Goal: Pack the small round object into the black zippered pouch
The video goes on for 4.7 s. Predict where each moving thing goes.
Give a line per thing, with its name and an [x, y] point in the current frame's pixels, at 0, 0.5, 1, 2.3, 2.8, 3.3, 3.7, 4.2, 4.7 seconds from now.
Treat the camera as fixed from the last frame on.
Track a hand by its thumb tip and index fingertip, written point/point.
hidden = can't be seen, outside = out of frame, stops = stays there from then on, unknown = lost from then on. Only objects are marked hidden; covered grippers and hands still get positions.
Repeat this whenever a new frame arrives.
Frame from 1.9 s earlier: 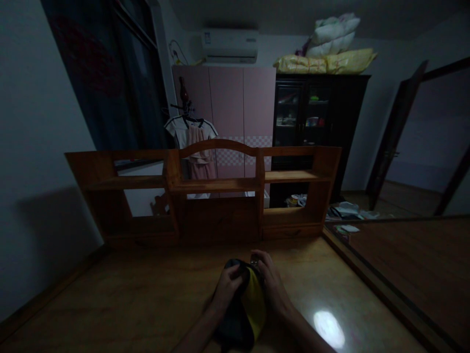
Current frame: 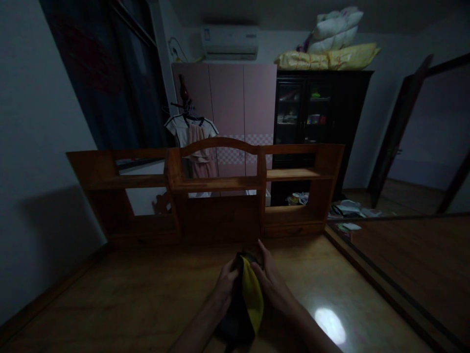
small shiny round object: [252, 259] [257, 258] hidden [262, 260] [260, 260] stops
left hand: [246, 267]/[247, 258] [254, 274]/[254, 264] [255, 276]/[258, 266] [254, 273]/[257, 271] [252, 272]/[255, 272] [253, 271]/[254, 268] [256, 278]/[255, 268] [257, 280]/[257, 274] [256, 280]/[257, 273]
right hand: [258, 264]/[262, 243] [260, 256]/[254, 256] unknown

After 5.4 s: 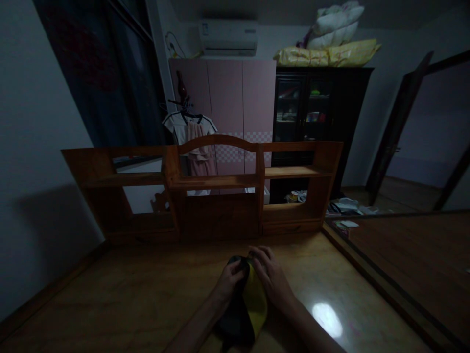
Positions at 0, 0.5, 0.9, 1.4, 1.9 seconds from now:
right hand: [257, 261]/[251, 249] [260, 254]/[256, 255] [260, 250]/[252, 258] [259, 253]/[253, 253] [257, 257]/[254, 255]

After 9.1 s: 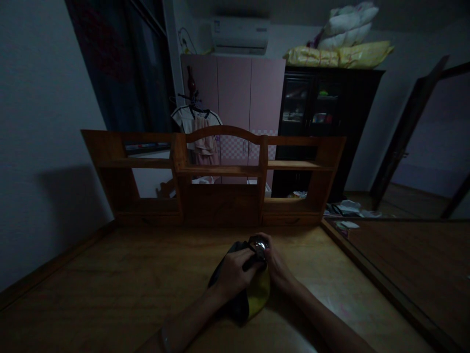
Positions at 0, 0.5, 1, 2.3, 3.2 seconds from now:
left hand: [260, 263]/[261, 259] [262, 266]/[265, 262] [267, 273]/[277, 265] [268, 270]/[272, 261] [270, 275]/[275, 259]
right hand: [268, 248]/[259, 236] [272, 240]/[261, 234] [274, 235]/[262, 242] [274, 236]/[267, 240] unknown

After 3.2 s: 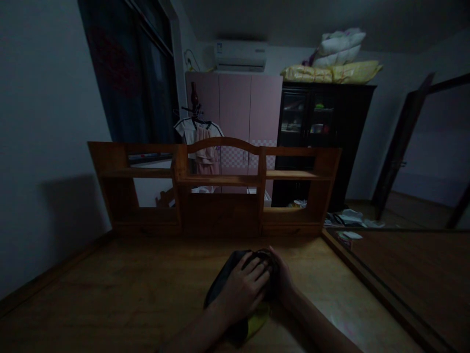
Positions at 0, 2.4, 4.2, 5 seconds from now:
left hand: [269, 291]/[274, 273] [260, 288]/[267, 279] [257, 279]/[249, 277] unknown

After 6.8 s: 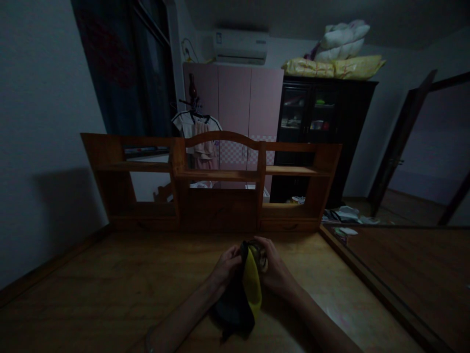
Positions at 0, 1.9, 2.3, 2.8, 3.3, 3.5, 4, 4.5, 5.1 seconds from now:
left hand: [247, 258]/[246, 252] [249, 270]/[261, 266] [250, 270]/[260, 267] [251, 272]/[265, 265] [256, 275]/[261, 272] [259, 279]/[259, 275] stops
right hand: [254, 269]/[257, 239] [270, 239]/[255, 237] [269, 241]/[256, 236] [266, 243]/[256, 238] [262, 246]/[255, 240] stops

